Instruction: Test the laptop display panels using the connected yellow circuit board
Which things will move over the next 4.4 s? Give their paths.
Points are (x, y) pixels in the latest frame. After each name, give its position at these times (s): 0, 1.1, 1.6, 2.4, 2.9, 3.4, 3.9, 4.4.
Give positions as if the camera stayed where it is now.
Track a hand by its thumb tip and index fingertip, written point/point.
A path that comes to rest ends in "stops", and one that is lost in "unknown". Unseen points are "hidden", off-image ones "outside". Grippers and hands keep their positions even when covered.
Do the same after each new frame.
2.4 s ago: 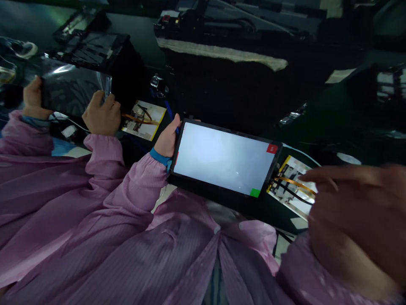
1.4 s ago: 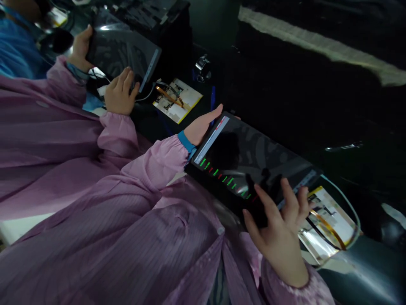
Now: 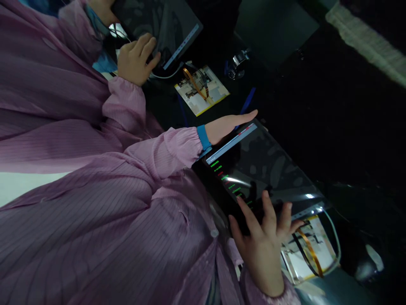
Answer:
black tablet display panel: (261, 173) hidden (234, 168) (242, 170) (237, 167) (235, 166) (229, 163) (241, 175)
blue pry stick: (248, 101) hidden (240, 95) (257, 102) (256, 101) (255, 101) (245, 95) (235, 95)
white charging cable: (336, 237) (333, 289) (390, 285) (389, 287) (385, 286) (384, 284) (387, 286) (395, 283)
right hand: (235, 214)/(236, 199) (334, 207)/(324, 205) (320, 239)/(317, 234) (324, 242)/(316, 237) (328, 245)/(317, 235) (328, 243)/(318, 236) (331, 245)/(317, 235) (318, 236)/(317, 230)

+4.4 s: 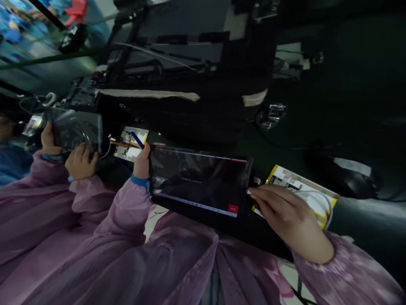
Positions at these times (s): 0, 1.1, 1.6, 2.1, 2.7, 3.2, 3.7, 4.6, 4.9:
black tablet display panel: (198, 180) (196, 180) (186, 176) (186, 175) (198, 180) (199, 179) (199, 179) (198, 179) (195, 180)
white charging cable: (325, 198) (322, 199) (336, 201) (338, 202) (329, 202) (326, 204) (325, 203) (323, 204) (335, 208)
left hand: (145, 138)/(155, 140) (147, 139)/(162, 145) (142, 140)/(141, 140) (149, 142)/(147, 143) (141, 141)/(142, 146) (127, 146)/(131, 151) unknown

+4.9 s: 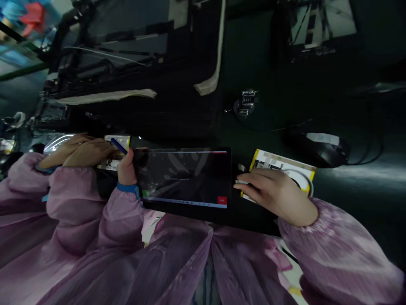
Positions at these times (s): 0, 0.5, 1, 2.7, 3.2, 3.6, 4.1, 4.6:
white charging cable: (307, 180) (310, 176) (309, 175) (312, 175) (310, 177) (306, 178) (290, 181) (284, 182)
right hand: (237, 183)/(238, 182) (242, 178)/(245, 188) (240, 178)/(242, 187) (239, 179)/(242, 188) (234, 180)/(238, 186) (235, 178)/(238, 187) (233, 181)/(234, 183) (230, 184)/(228, 180)

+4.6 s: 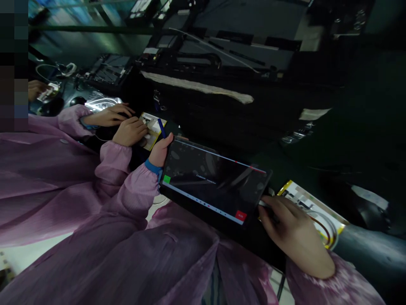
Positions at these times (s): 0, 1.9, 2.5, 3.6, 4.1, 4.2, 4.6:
black tablet display panel: (212, 180) (213, 179) (212, 180) (210, 178) (206, 176) (206, 176) (202, 175)
white charging cable: (331, 227) (328, 217) (329, 222) (308, 270) (336, 215) stops
black mouse cable with plug: hidden hidden hidden (287, 147) (336, 216) (327, 223) (302, 213)
right hand: (262, 204)/(259, 199) (258, 203)/(264, 179) (262, 204)/(259, 198) (280, 145)/(277, 149) (310, 201)/(300, 176) (309, 210)/(294, 185) (298, 219)/(278, 197)

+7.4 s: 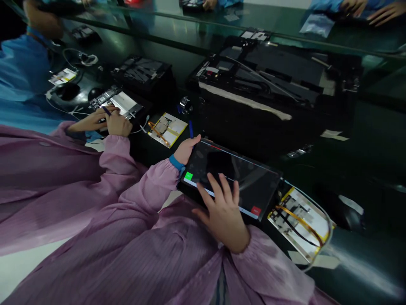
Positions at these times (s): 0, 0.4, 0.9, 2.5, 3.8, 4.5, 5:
black tablet display panel: (230, 178) (228, 178) (230, 180) (243, 176) (234, 178) stops
right hand: (196, 206)/(198, 183) (221, 210)/(231, 192) (222, 221)/(227, 210) (253, 219)/(293, 202) unknown

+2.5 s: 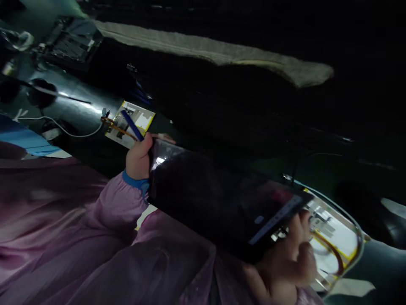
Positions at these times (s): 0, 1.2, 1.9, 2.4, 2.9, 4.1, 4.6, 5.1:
black tablet display panel: (222, 195) (212, 195) (212, 192) (210, 193) (209, 192) (207, 195) (208, 193) (205, 199)
blue pry stick: (133, 126) (150, 124) (150, 124) (148, 124) (149, 126) (150, 126) (149, 126) hidden
orange flex ribbon cable: (327, 242) (327, 242) (327, 242) (327, 242) (327, 242) (296, 229) (292, 227) outside
left hand: (153, 128)/(167, 142) (163, 129)/(182, 130) (163, 131)/(184, 132) stops

